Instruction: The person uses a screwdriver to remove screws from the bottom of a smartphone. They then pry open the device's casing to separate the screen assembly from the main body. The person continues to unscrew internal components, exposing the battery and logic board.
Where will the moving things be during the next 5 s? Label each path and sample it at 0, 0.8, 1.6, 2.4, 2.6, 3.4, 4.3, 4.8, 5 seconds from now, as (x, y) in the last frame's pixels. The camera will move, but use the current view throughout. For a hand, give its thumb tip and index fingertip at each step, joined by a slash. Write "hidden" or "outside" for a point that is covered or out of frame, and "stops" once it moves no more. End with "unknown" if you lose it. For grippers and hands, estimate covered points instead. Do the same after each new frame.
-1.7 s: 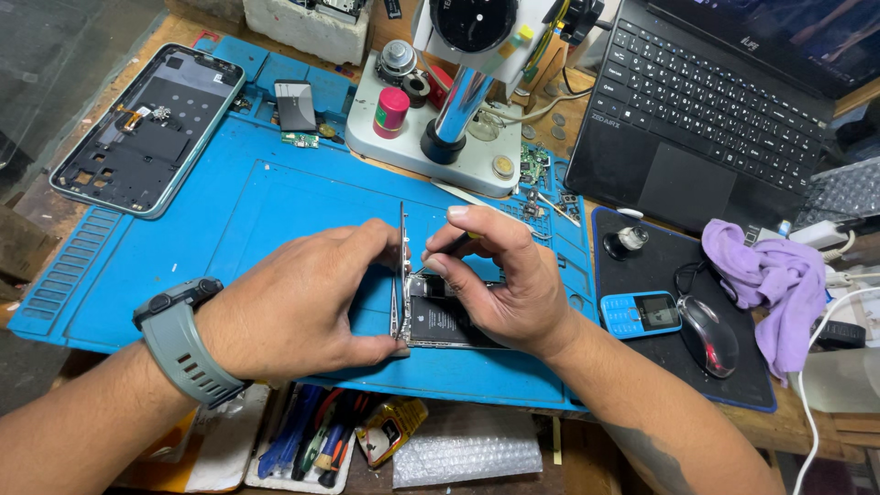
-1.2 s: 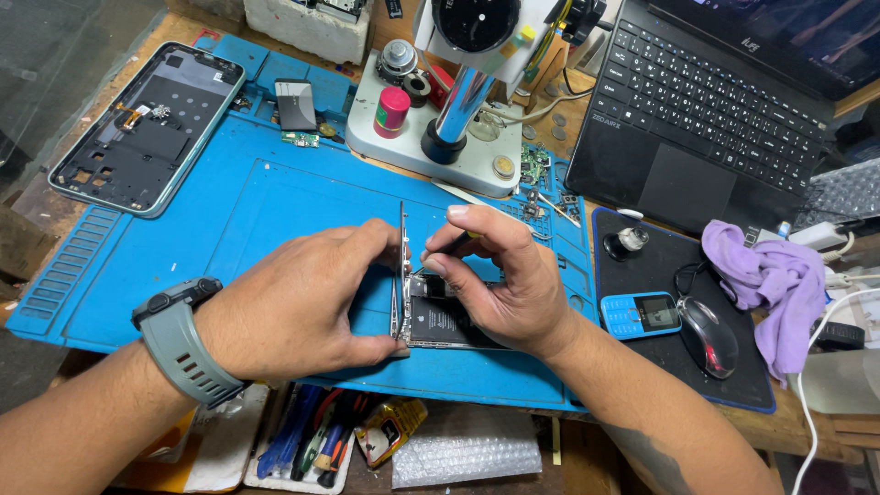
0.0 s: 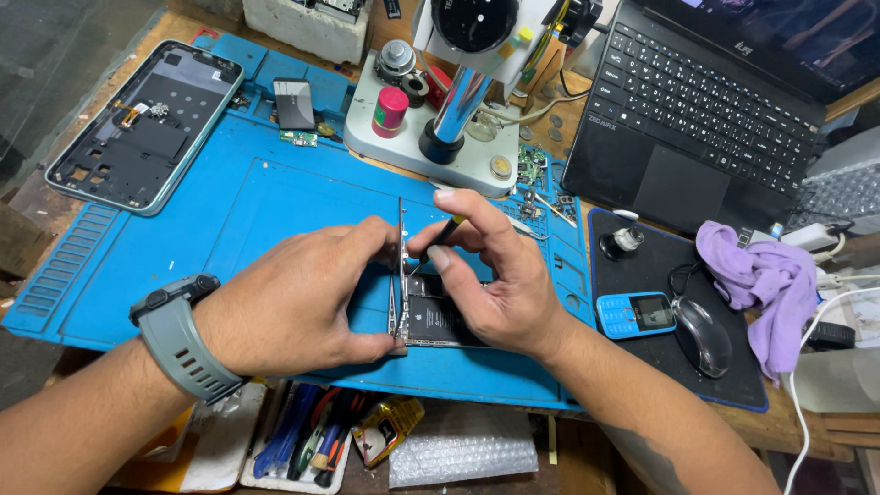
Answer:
black precision screwdriver with yellow cap: (441, 238) (446, 243) (447, 242) (448, 241) (441, 252) (440, 242) (442, 238) (487, 191) (490, 187)
right hand: (432, 261)/(437, 196) (440, 256)/(447, 202) (441, 255)/(450, 198) (440, 261)/(452, 183) (432, 277)/(443, 205) (443, 253)/(445, 192) (434, 265)/(445, 184) (480, 205)/(486, 157) (485, 194)/(484, 180)

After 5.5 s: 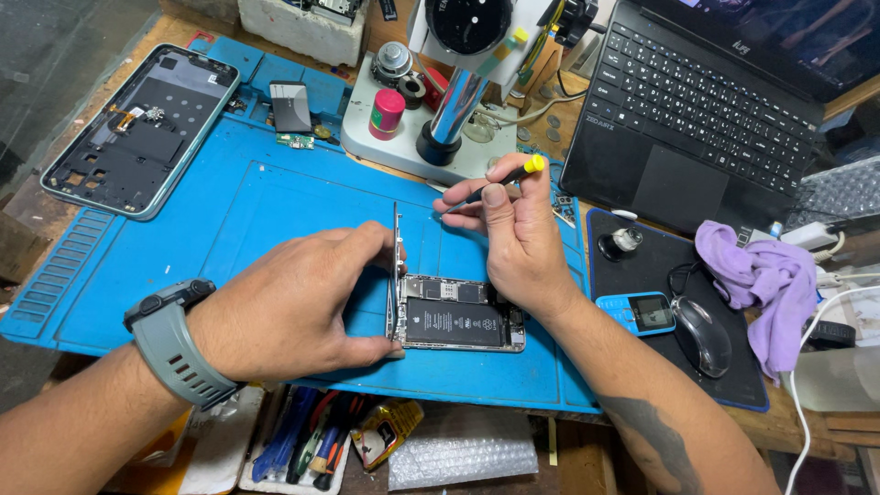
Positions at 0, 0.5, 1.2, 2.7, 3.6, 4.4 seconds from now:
black precision screwdriver with yellow cap: (492, 187) (503, 186) (427, 314) (548, 233) (543, 258) (522, 261)
opened smartphone with hinged screen: (445, 312) (444, 312) (410, 315) (453, 311) stops
right hand: (489, 187)/(490, 175) (506, 182)/(503, 172) (406, 313)/(416, 285) (548, 242)/(545, 224) (543, 261)/(563, 209) (520, 269)/(542, 223)

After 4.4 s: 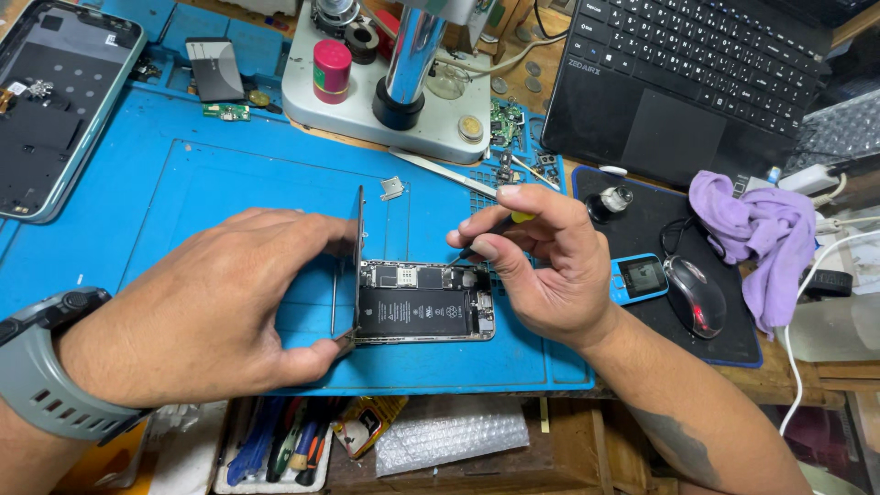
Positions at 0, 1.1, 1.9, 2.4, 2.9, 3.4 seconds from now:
black precision screwdriver with yellow cap: (487, 239) (482, 237) (480, 241) (478, 238) (478, 239) (499, 209)
right hand: (485, 247)/(506, 195) (463, 249)/(483, 201) (475, 264)/(491, 208) (486, 252)/(493, 198) (483, 250)/(489, 188) (489, 233)/(526, 149)

